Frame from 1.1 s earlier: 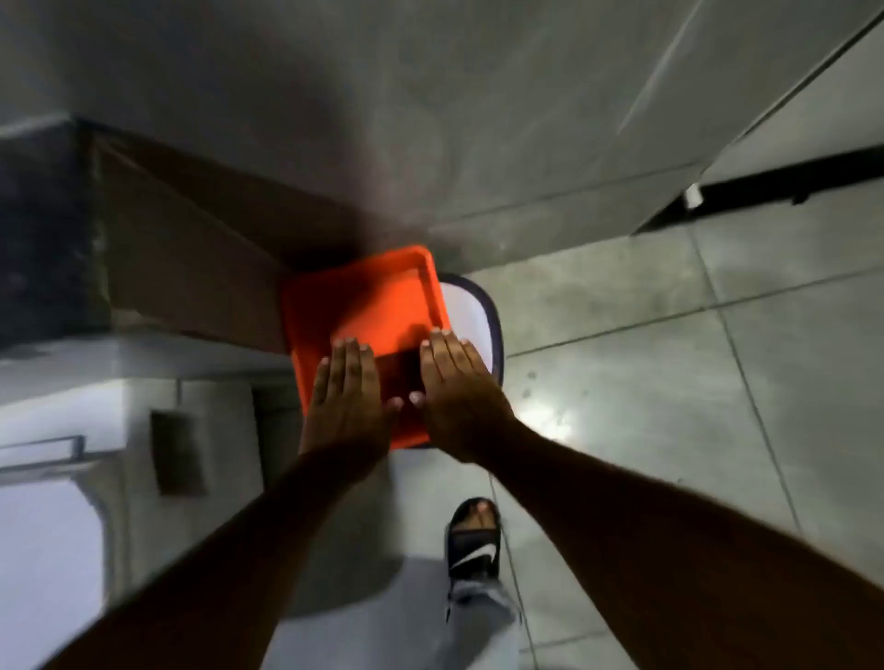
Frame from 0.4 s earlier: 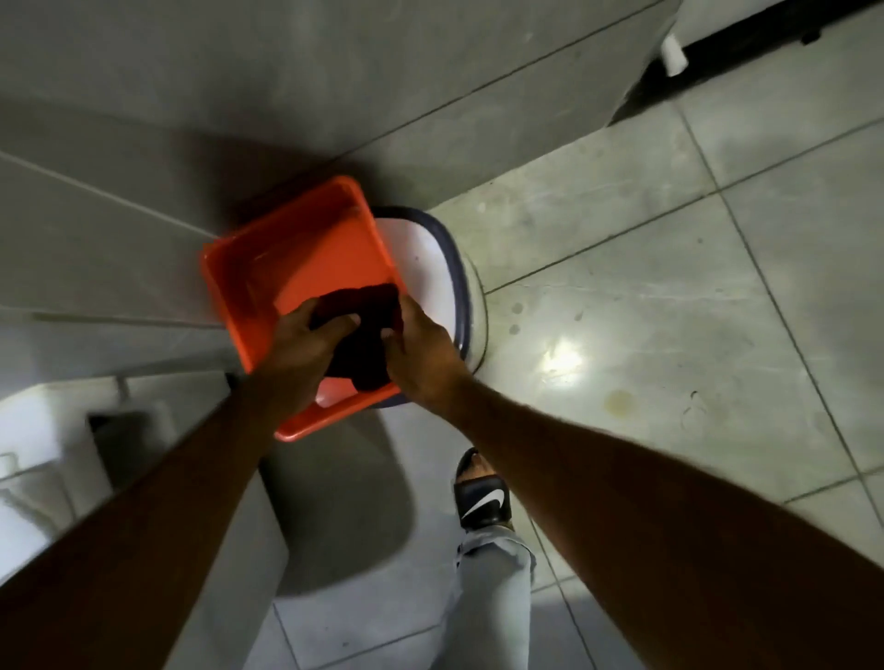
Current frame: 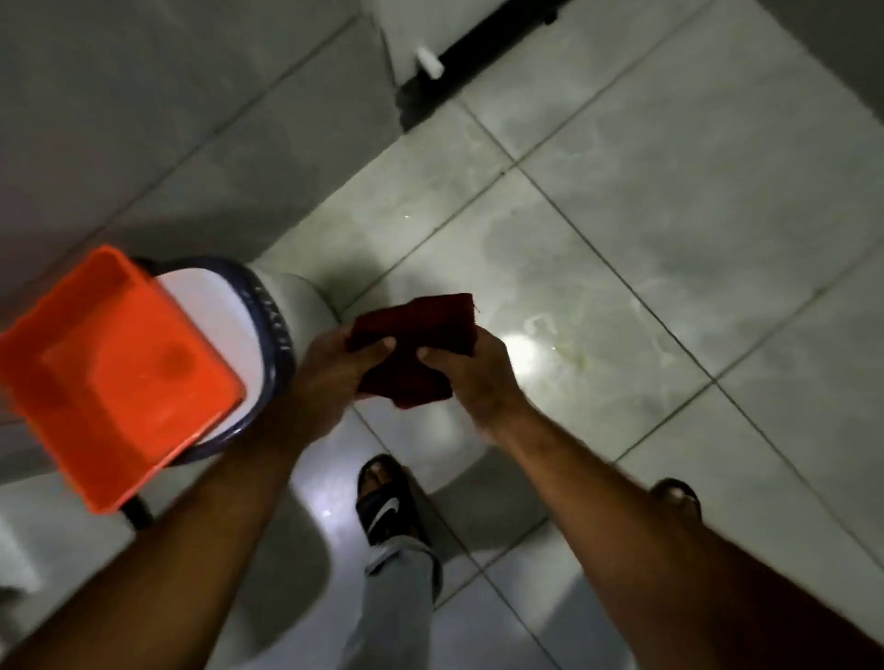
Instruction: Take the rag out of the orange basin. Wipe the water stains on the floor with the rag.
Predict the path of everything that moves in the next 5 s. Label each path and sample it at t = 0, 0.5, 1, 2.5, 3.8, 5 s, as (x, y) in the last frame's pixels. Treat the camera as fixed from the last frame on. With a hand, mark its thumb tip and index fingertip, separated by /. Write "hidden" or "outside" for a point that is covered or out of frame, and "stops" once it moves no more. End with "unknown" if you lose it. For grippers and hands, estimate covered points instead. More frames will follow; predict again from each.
dark red rag: (414, 347) (568, 402) (585, 385) (580, 288) (520, 457) (536, 411)
left hand: (393, 345)/(396, 328) (464, 397)/(466, 335) (448, 397)/(450, 322) stops
right hand: (420, 355)/(424, 329) (580, 413)/(576, 391) (551, 409)/(569, 378) (542, 305)/(560, 276) (523, 494)/(501, 469) (517, 426)/(509, 404)

